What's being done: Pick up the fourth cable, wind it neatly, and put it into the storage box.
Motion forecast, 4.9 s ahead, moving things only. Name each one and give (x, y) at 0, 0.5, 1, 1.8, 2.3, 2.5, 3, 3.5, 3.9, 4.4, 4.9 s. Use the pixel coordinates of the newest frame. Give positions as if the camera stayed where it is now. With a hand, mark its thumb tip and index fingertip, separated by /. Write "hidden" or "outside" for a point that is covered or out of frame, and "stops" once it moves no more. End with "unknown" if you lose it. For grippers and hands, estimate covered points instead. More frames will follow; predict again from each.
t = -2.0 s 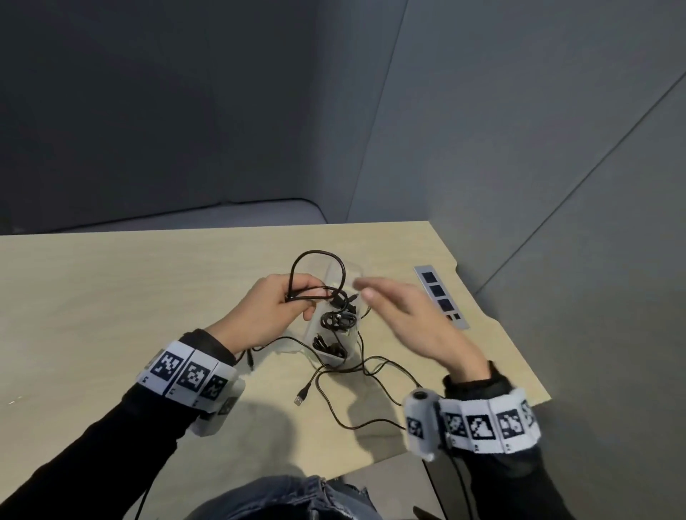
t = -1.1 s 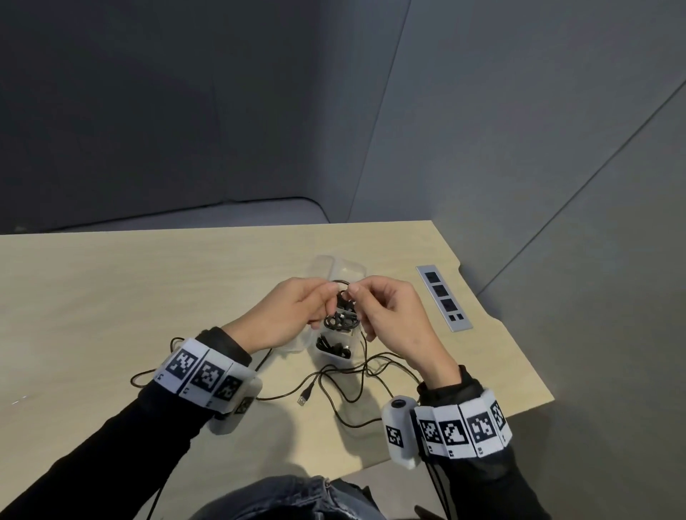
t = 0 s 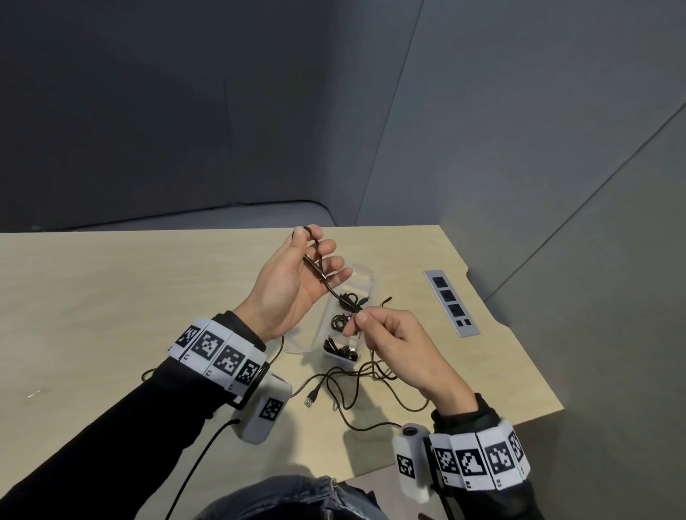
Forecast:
black USB cable: (325, 281) (361, 304) (363, 290) (316, 278) (340, 311) (371, 289) (338, 265) (319, 268) (349, 298) (323, 269) (333, 318)
left hand: (304, 223)/(324, 236) (346, 264)/(341, 292) (361, 295)/(346, 322) (300, 240)/(316, 251) (341, 264)/(350, 293) (370, 283)/(361, 315) (321, 246)/(336, 268) (318, 240)/(332, 245) (367, 300)/(350, 315) (311, 238)/(327, 256) (342, 279)/(341, 289)
right hand: (359, 312)/(347, 337) (370, 301)/(359, 318) (378, 283)/(378, 290) (335, 317)/(325, 318) (351, 315)/(345, 331) (377, 285)/(364, 297) (369, 291)/(367, 306) (324, 338)/(320, 362) (370, 284)/(366, 306) (339, 320)/(339, 320) (342, 323)/(339, 342)

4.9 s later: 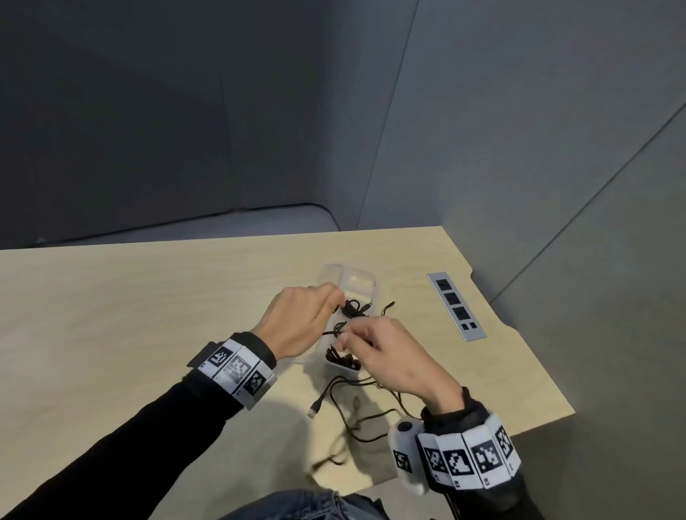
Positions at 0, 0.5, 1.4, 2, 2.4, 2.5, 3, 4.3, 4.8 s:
black USB cable: (332, 330) (339, 300) (332, 295) (299, 262) (292, 260) (309, 325) (328, 301) (325, 296) (332, 306)
left hand: (340, 291)/(340, 299) (337, 287)/(343, 310) (331, 263)/(335, 284) (294, 234)/(317, 244) (279, 223)/(303, 228) (300, 233)/(319, 241) (355, 311)/(343, 313) (349, 300)/(340, 306) (331, 272)/(338, 326)
right hand: (342, 336)/(339, 355) (374, 303)/(377, 311) (348, 296)/(334, 295) (363, 297)/(357, 318) (320, 345)/(315, 353) (325, 356)/(313, 348) (372, 300)/(375, 292) (375, 279)/(369, 284) (333, 310)/(323, 285)

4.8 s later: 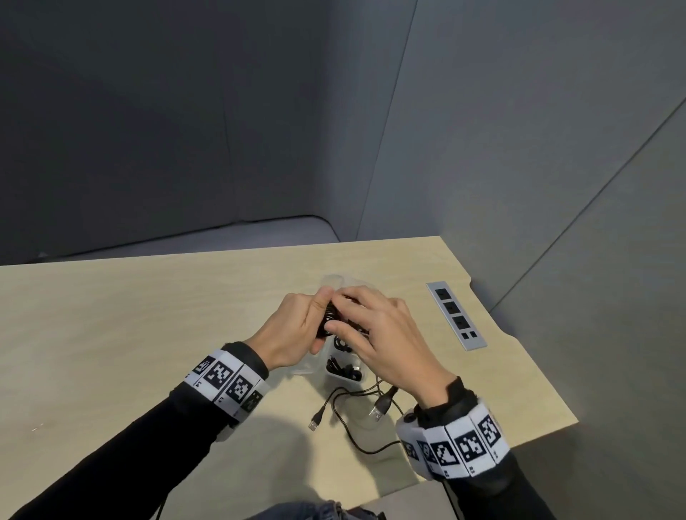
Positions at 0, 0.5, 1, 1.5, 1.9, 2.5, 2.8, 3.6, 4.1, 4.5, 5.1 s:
black USB cable: (331, 316) (338, 318) (331, 302) (324, 283) (323, 327) (344, 284) (319, 241) (394, 263) (377, 297) (385, 310) (364, 301)
left hand: (329, 283)/(337, 337) (340, 283)/(353, 269) (315, 271)/(302, 314) (305, 253)/(296, 296) (311, 288)/(300, 320) (321, 268)/(326, 301) (294, 231)/(308, 266) (372, 228)/(387, 281) (367, 260)/(356, 288) (375, 274)/(380, 316) (341, 272)/(339, 308)
right hand: (332, 320)/(322, 295) (337, 309)/(331, 296) (349, 302)/(342, 294) (326, 317)/(307, 313) (326, 313)/(326, 322) (359, 260)/(354, 262) (359, 315)/(335, 290) (399, 241)/(393, 240) (378, 312)/(393, 321) (387, 284)/(387, 285) (372, 339)/(350, 330)

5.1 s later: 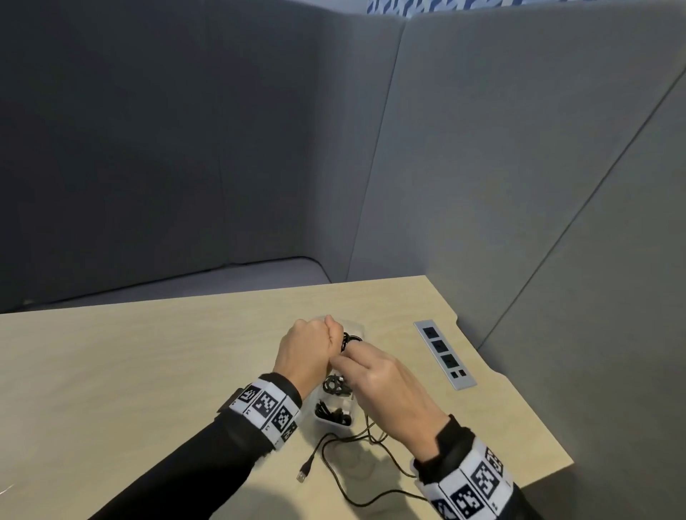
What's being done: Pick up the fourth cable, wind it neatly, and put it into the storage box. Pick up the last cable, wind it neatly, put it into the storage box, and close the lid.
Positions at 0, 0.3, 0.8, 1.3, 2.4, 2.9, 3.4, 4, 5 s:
black USB cable: (348, 341) (347, 364) (333, 407) (347, 330) (345, 350) (350, 352) stops
thin black USB cable: (362, 456) (362, 456) (362, 456) (362, 456) (362, 456) (362, 456) (355, 459) (351, 425) (353, 405)
left hand: (326, 313)/(325, 348) (334, 336)/(327, 372) (324, 387)/(305, 415) (262, 383)/(263, 387) (234, 430)/(235, 414) (231, 448)/(232, 420) (238, 453)/(237, 436) (336, 401)/(330, 406) (258, 370)/(269, 385)
right hand: (357, 378)/(335, 371) (341, 363)/(338, 349) (333, 416)/(322, 401) (359, 337)/(359, 331) (358, 352)/(354, 352) (367, 418)/(396, 422) (380, 435)/(375, 425) (365, 399)/(364, 381) (456, 350)/(456, 328)

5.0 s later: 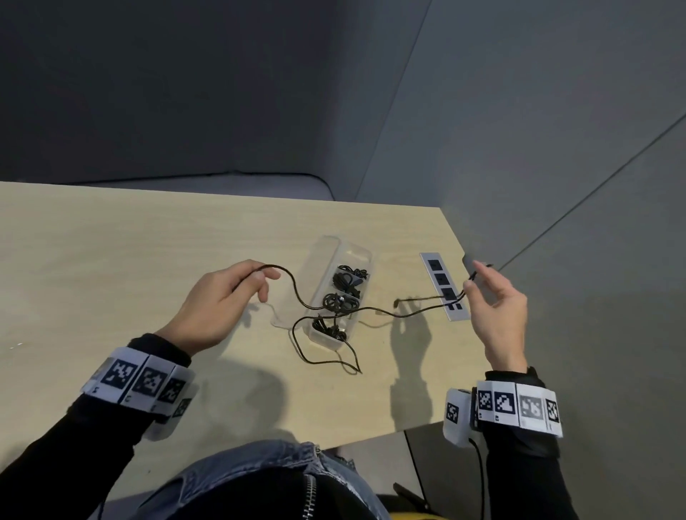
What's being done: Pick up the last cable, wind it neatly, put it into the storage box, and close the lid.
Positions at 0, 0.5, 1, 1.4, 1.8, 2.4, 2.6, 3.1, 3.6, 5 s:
thin black USB cable: (359, 316) (347, 362) (390, 367) (393, 345) (353, 350) (365, 332) (365, 332) (373, 323) (367, 309) (325, 290)
left hand: (262, 270)/(273, 287) (325, 306)/(339, 313) (337, 296)/(331, 318) (331, 274)/(344, 291) (296, 229)/(315, 239) (302, 245)/(332, 248) (310, 251)/(332, 245) (323, 277)/(338, 274) (310, 238)/(333, 244) (289, 220)/(317, 228)
right hand: (468, 281)/(473, 259) (362, 299)/(346, 296) (409, 271)/(400, 275) (447, 269)/(439, 267) (345, 332)/(340, 348) (354, 300)/(342, 317) (360, 301)/(349, 319) (372, 300)/(361, 318) (370, 302)/(362, 322) (331, 314)/(329, 343)

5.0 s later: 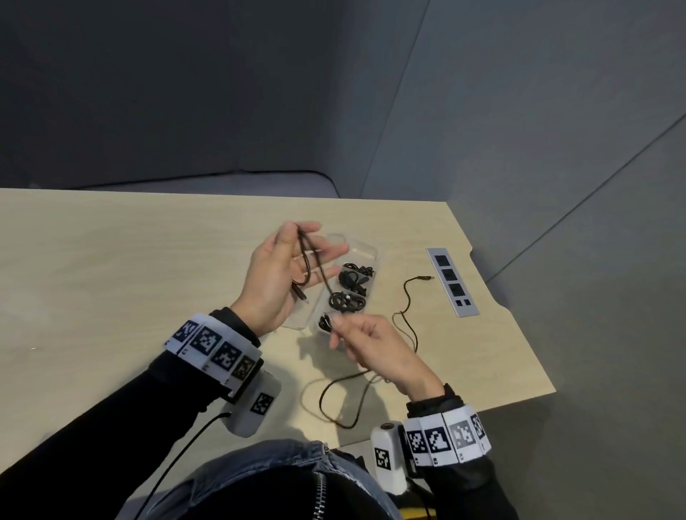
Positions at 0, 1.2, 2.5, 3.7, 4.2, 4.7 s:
thin black USB cable: (327, 295) (365, 330) (338, 309) (340, 319) (323, 283) (347, 304)
left hand: (291, 221)/(320, 228) (332, 271)/(335, 309) (349, 322)/(337, 318) (356, 330)/(335, 329) (322, 248)/(344, 257) (346, 292)/(338, 317)
right hand: (336, 314)/(335, 343) (395, 286)/(382, 289) (360, 291)/(350, 298) (353, 310)/(352, 321) (357, 305)/(347, 307) (350, 307)/(346, 314)

